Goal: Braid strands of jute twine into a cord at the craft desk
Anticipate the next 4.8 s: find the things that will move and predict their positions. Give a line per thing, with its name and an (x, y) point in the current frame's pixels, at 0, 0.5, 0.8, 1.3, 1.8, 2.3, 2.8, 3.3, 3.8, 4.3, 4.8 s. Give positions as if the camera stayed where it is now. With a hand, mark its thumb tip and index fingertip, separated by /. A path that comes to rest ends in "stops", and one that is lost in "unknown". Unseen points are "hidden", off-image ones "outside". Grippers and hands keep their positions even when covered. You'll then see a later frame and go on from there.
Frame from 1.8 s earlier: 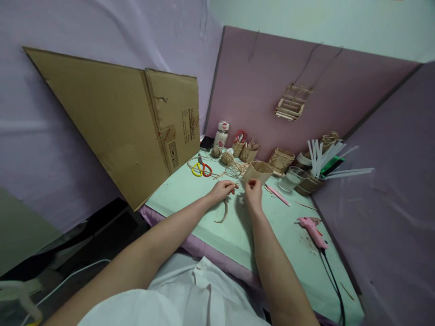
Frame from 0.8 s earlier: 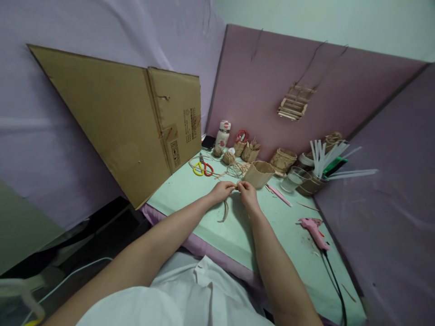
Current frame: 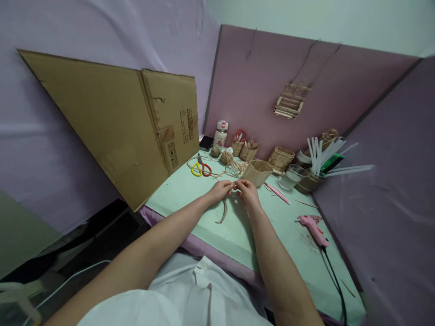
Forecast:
left hand: (234, 185)/(236, 190) (233, 184)/(232, 185) stops

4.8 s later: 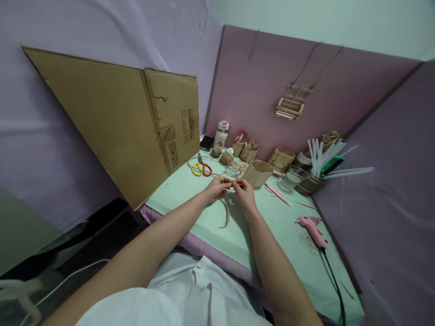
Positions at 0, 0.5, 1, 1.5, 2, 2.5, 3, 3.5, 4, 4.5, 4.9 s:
left hand: (235, 184)/(232, 183) (238, 192)/(236, 197) (237, 190)/(237, 193) (236, 185)/(235, 190) (232, 184)/(234, 187) (236, 190)/(238, 192) (239, 193)/(240, 196) (230, 185)/(233, 187) (231, 186)/(234, 189) (233, 188)/(233, 192) (233, 186)/(232, 187)
right hand: (233, 182)/(233, 183) (243, 180)/(243, 186) (244, 178)/(245, 182) (240, 178)/(240, 181) (245, 175)/(239, 180) (238, 179)/(239, 184) (247, 179)/(246, 185) (234, 185)/(231, 185) (235, 182)/(235, 185) stops

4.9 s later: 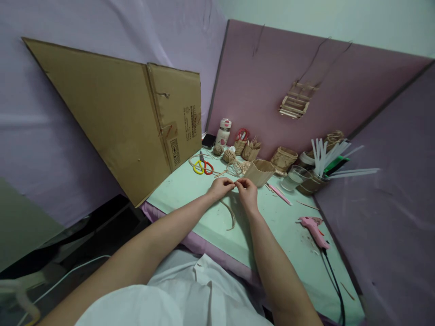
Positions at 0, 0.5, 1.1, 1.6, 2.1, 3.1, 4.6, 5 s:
braided jute twine cord: (230, 208) (233, 205) (231, 202) (229, 194) (230, 197) (228, 205) (225, 209) (223, 207)
left hand: (235, 185)/(234, 186) (234, 184)/(234, 183) (233, 182)/(233, 183) (236, 181)/(233, 181) (235, 181)/(235, 180) (234, 180)/(232, 180) (240, 191)/(238, 196) (239, 186)/(240, 188)
right hand: (237, 182)/(237, 183) (237, 180)/(236, 182) (235, 181)/(239, 181) (236, 180)/(240, 181) (237, 180)/(236, 181) (233, 181)/(234, 182) (246, 179)/(247, 183) (246, 177)/(248, 180)

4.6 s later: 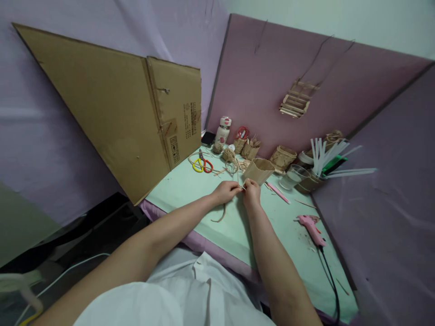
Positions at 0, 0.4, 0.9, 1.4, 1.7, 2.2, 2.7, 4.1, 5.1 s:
braided jute twine cord: (224, 207) (223, 205) (225, 204) (228, 199) (228, 201) (229, 202) (231, 205) (233, 192) (228, 213)
left hand: (240, 190)/(238, 194) (239, 184)/(240, 186) (235, 182)/(236, 184) (229, 178)/(233, 179) (234, 183)/(237, 183) (235, 186)/(238, 186) (241, 190)/(242, 191) (232, 168)/(235, 171) (232, 196)/(237, 201)
right hand: (246, 178)/(247, 182) (246, 175)/(248, 179) (240, 177)/(240, 179) (235, 179)/(233, 184) (238, 178)/(237, 180) (238, 178)/(238, 181) (243, 178)/(244, 182) (253, 112)/(254, 109) (282, 85)/(282, 84)

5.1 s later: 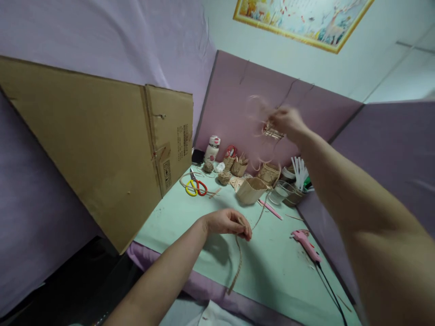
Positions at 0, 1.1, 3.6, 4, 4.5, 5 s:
braided jute twine cord: (240, 249) (231, 233) (221, 225) (216, 230) (235, 229) (242, 230)
left hand: (245, 231)/(248, 234) (236, 204)/(235, 206) (230, 181)/(225, 178) (240, 222)/(238, 222) (246, 203)/(244, 201) (246, 199)/(244, 198)
right hand: (273, 117)/(274, 116) (260, 123)/(261, 127) (280, 197)/(276, 200) (254, 203)/(256, 199) (249, 205)/(246, 204) (251, 205)/(248, 204)

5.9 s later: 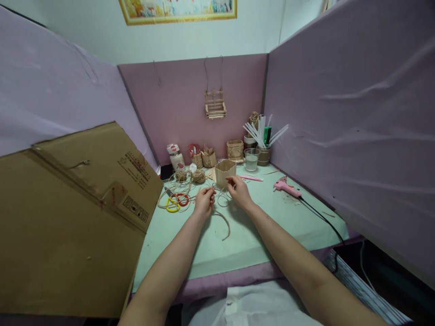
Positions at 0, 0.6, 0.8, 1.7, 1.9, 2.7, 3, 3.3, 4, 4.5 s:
braided jute twine cord: (223, 216) (224, 216) (224, 215) (225, 215) (224, 215) (225, 215) (230, 218) (228, 215) (237, 225) (232, 220)
left hand: (217, 186)/(213, 189) (217, 189)/(217, 190) (219, 190)/(220, 191) (224, 194)/(225, 195) (223, 194)/(224, 196) (221, 195)/(222, 198) (223, 192)/(223, 196) (223, 194)/(224, 195) (236, 202)/(237, 208) (226, 194)/(228, 199)
right hand: (230, 183)/(225, 179) (223, 190)/(220, 188) (223, 190)/(219, 188) (223, 190)/(222, 192) (222, 191)/(220, 191) (223, 193)/(222, 195) (223, 190)/(224, 192) (222, 191)/(224, 192) (238, 181)/(239, 186) (229, 185)/(229, 186)

